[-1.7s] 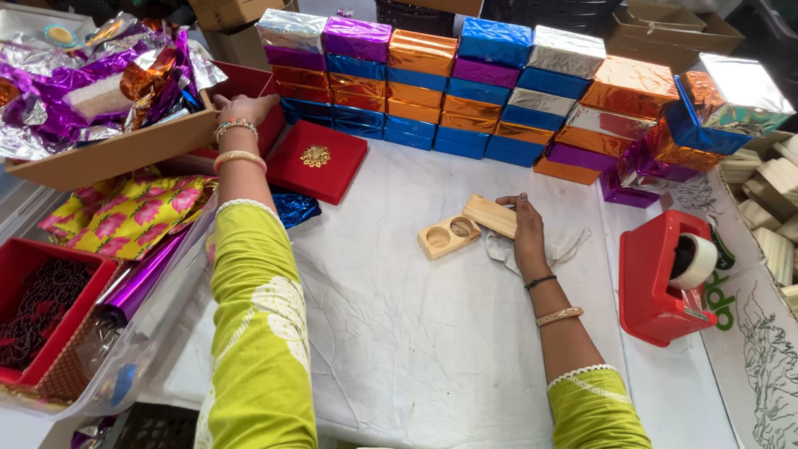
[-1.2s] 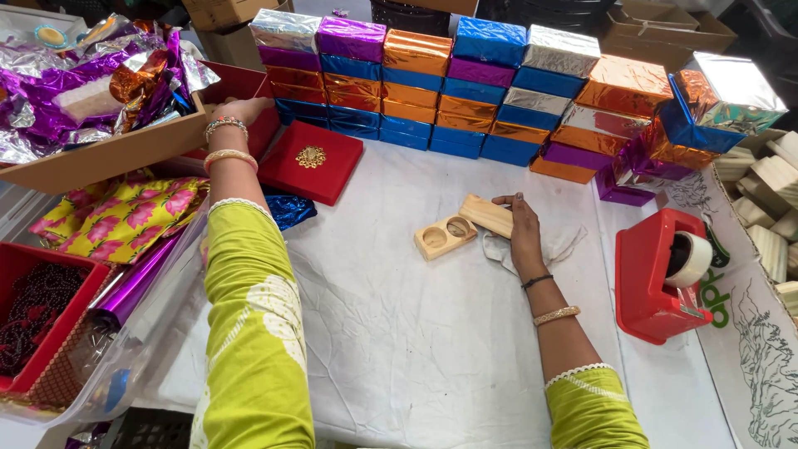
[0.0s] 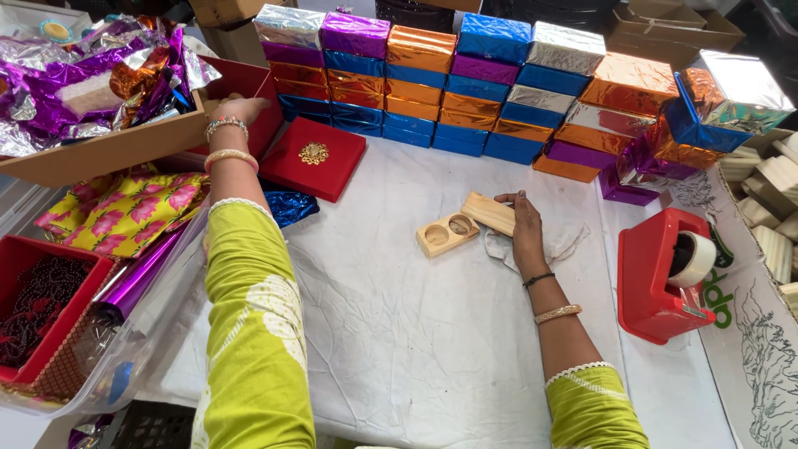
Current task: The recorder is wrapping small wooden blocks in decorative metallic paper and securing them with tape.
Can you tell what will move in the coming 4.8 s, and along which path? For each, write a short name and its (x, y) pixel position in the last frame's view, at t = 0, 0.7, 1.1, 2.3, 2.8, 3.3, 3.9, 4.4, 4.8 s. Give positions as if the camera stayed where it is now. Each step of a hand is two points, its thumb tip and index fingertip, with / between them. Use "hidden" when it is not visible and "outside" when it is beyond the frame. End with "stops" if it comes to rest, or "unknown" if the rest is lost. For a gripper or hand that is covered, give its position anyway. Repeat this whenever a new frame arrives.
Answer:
left hand: (269, 101)/(243, 104) (272, 95)/(243, 111) (272, 97)/(246, 103) (247, 87)/(250, 108) (241, 95)/(235, 105) (255, 95)/(239, 107) (239, 97)/(238, 95) (344, 89)/(354, 96) (455, 197)/(458, 196)

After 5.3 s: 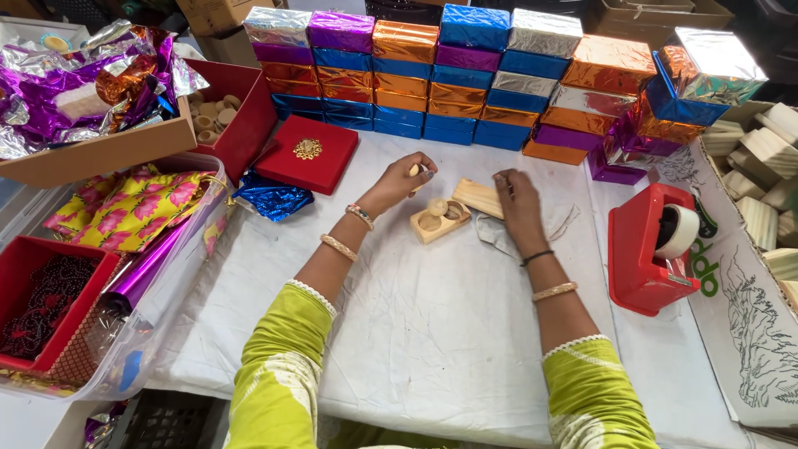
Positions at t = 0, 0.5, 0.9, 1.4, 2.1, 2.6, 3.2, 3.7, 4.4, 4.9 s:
white wiping cloth: (503, 237) (531, 219) (445, 175) (450, 183) (476, 182) (470, 180) (471, 199) (495, 186) (493, 186) (450, 176)
small round wooden cup: (414, 170) (418, 168) (428, 168) (439, 167) hidden hidden hidden hidden hidden hidden
small round wooden cup: hidden (428, 187) (442, 194) (447, 202) (472, 190) (469, 181) (465, 182) (430, 196) (427, 222) (427, 222)
left hand: (432, 173)/(433, 169) (433, 182)/(435, 173) (442, 183)/(445, 171) (446, 179)/(453, 170) (196, 100)/(240, 96) (449, 164)/(455, 159) (466, 183)/(466, 175) (432, 208)/(435, 197) (434, 198)/(435, 188) (453, 184)/(457, 166)
right hand: (497, 178)/(496, 179) (553, 225)/(557, 215) (455, 201)/(459, 178) (442, 205)/(447, 186) (456, 188)/(468, 179) (488, 167)/(474, 160) (479, 181)/(465, 176) (530, 158)/(507, 161) (527, 168)/(513, 161) (451, 195)/(451, 180)

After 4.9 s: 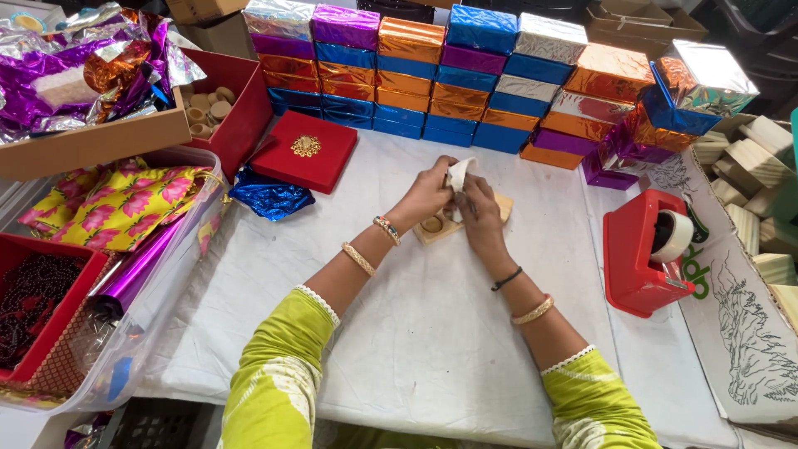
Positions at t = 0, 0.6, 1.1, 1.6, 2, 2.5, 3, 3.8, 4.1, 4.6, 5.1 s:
wooden box base with two round holes: (439, 226) (439, 226) (439, 226) (439, 226) (447, 216) (438, 225) (453, 218) (460, 214) (460, 215) (464, 214) hidden
flat wooden box lid: (500, 206) (500, 206) (500, 206) (500, 206) (481, 198) (445, 214) (452, 208) (459, 207) (462, 209) (467, 208) hidden
white wiping cloth: (459, 177) (465, 177) (524, 164) (551, 235) (563, 223) stops
blue metallic wrapping sheet: (271, 197) (271, 197) (271, 197) (271, 197) (271, 197) (271, 197) (271, 197) (271, 197) (279, 183) (325, 149) (477, 197)
small round wooden cup: hidden hidden (445, 178) (450, 196) (454, 210) hidden hidden hidden hidden hidden hidden
left hand: (458, 185)/(462, 167) (452, 164)/(471, 171) (448, 177)/(455, 165) (455, 205)/(455, 198) (436, 242)/(429, 205) (437, 246)/(424, 208) (443, 238)/(434, 215) (329, 190)/(326, 171) (258, 183)/(257, 184) (287, 110)/(293, 105) (461, 251)/(463, 247)
right hand: (459, 196)/(459, 181) (460, 199)/(459, 189) (509, 172)/(520, 169) (519, 193)/(528, 179) (492, 196)/(493, 187) (453, 224)/(457, 203) (455, 229)/(460, 188) (471, 217)/(475, 185) (469, 217)/(473, 188) (475, 202)/(476, 183) (476, 186)/(483, 161)

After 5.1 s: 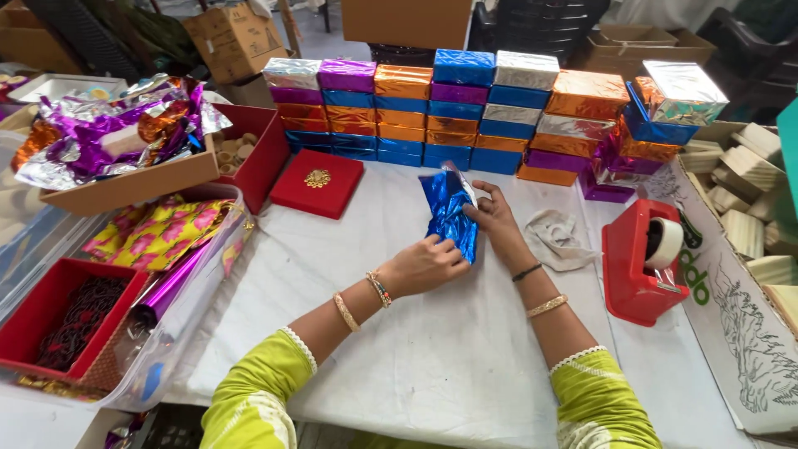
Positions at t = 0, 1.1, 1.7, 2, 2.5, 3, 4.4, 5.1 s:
blue metallic wrapping sheet: (450, 215) (442, 200) (446, 185) (436, 190) (448, 206) (454, 220) (432, 232) (427, 219)
left hand: (452, 267)/(453, 264) (413, 185)/(413, 184) (471, 234)/(447, 213) (453, 242)/(453, 236) (470, 269)/(464, 269) (434, 211)/(425, 196) (420, 208)/(413, 216) (403, 209)/(398, 199)
right hand: (466, 208)/(471, 184) (476, 196)/(471, 193) (483, 193)/(484, 197) (480, 194)/(481, 197) (487, 196)/(489, 195) (483, 194)/(483, 180) (479, 187)/(487, 178) outside

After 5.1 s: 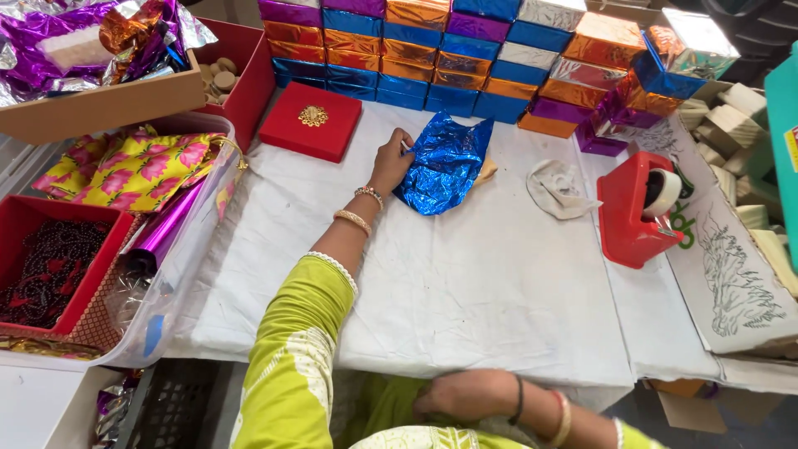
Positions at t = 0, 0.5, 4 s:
left hand: (412, 153)/(408, 142) (415, 154)/(414, 144) (416, 159)/(424, 157)
right hand: (435, 414)/(422, 418) (404, 428)/(399, 428) (460, 397)/(449, 379)

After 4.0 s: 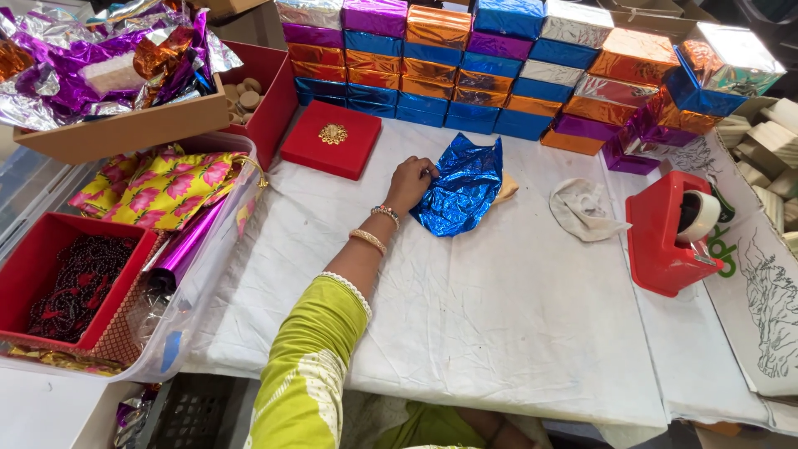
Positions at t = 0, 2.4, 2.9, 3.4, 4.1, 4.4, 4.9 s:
blue metallic wrapping sheet: (459, 186) (460, 188) (459, 188) (460, 184) (474, 199) (480, 190) (465, 148)
left hand: (427, 174)/(434, 173) (429, 178)/(437, 176) (428, 177)/(436, 176) (427, 173)/(437, 171) (452, 174)/(455, 153) (435, 175)/(435, 168) (403, 113)/(402, 107)

